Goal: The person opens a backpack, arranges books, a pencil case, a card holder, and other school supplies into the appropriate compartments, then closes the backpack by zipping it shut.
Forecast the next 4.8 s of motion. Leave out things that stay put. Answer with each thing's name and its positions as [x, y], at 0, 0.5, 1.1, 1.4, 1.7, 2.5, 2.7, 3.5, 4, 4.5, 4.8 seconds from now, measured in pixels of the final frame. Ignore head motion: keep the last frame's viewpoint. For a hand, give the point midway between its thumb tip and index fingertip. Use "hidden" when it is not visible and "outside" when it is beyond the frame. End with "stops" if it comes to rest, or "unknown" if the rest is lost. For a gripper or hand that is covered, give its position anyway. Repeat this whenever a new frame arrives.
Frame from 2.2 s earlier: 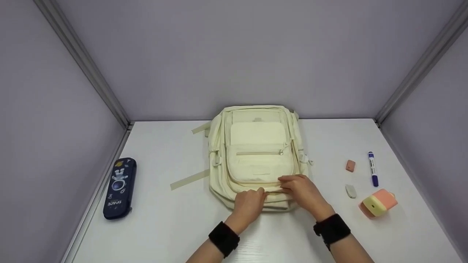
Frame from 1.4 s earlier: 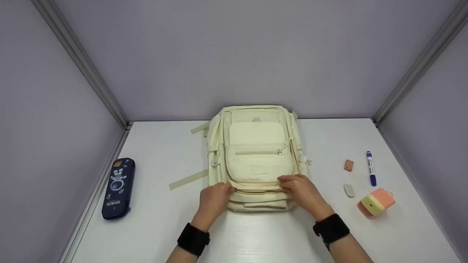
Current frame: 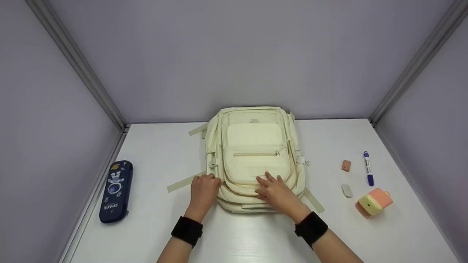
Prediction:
left hand: [222, 181] [216, 173] [217, 163] [216, 158] [216, 154] [192, 161] [182, 169] [131, 188] [125, 194] [129, 194] [132, 194]
right hand: [258, 195] [260, 200] [260, 199] [260, 199] [260, 200] [271, 183] [274, 181] [273, 178] [275, 176] [278, 169] [280, 161]

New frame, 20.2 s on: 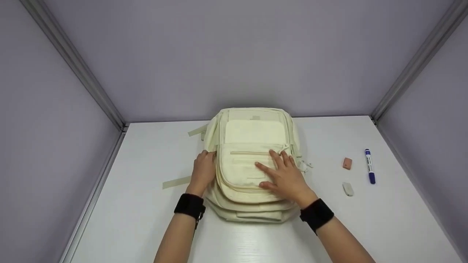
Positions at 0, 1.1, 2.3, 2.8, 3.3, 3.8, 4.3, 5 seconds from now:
left hand: [218, 153] [227, 204] [261, 209] [262, 210] [254, 190] [255, 185] unknown

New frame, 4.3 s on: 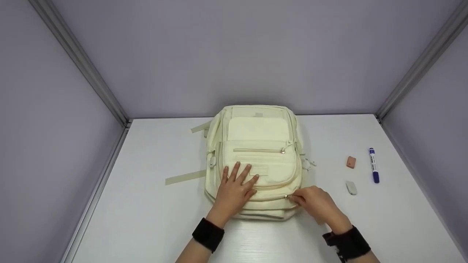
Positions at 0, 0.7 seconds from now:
right hand: [292, 199] [307, 178]

